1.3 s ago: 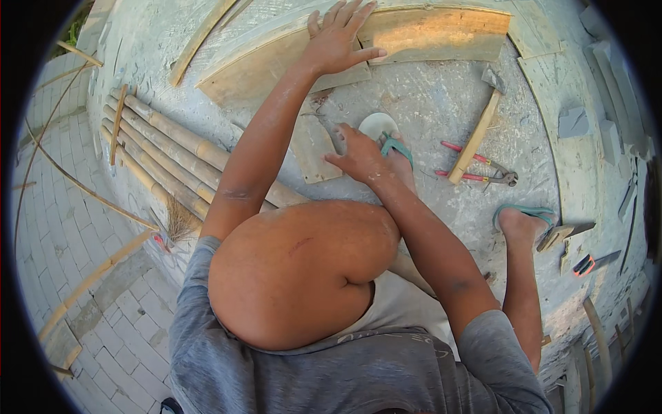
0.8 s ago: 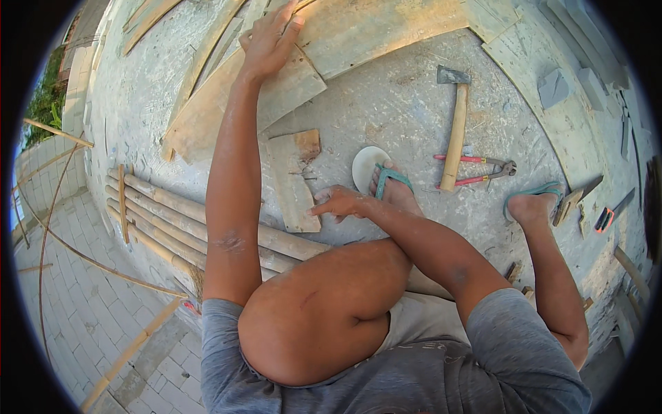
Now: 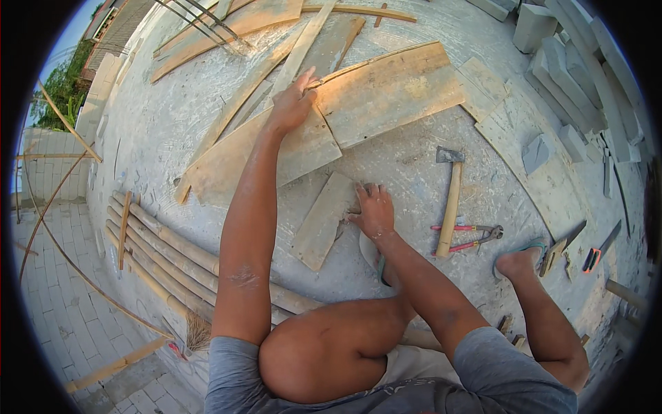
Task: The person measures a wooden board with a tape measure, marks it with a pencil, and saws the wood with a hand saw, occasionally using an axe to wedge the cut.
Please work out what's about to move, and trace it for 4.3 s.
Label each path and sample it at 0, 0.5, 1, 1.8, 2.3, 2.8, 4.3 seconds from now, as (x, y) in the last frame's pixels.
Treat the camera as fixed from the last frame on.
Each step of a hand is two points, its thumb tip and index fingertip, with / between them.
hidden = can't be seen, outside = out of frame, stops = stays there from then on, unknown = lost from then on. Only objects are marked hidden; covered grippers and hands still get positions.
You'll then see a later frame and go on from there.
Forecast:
long wooden plank formwork: (323, 117) (334, 141) (335, 144) (338, 146) (327, 157) (328, 155) (320, 160)
short broken wooden board: (325, 218) (399, 185) (402, 189) (387, 218) stops
wooden-handled axe: (451, 201) (451, 201) (451, 201) (482, 203) (377, 161) (398, 177) (452, 294)
left hand: (316, 88)/(311, 64) (330, 123)/(331, 97) (333, 130)/(330, 107) (356, 150)/(341, 128) (348, 157)/(334, 149) (346, 158)/(334, 151) (326, 134)/(308, 119)
right hand: (352, 215)/(358, 180) (406, 217)/(445, 195) (402, 200)/(418, 161) (481, 201)/(493, 191) (389, 168)/(403, 166) (399, 180)/(411, 176) (454, 261)/(459, 254)

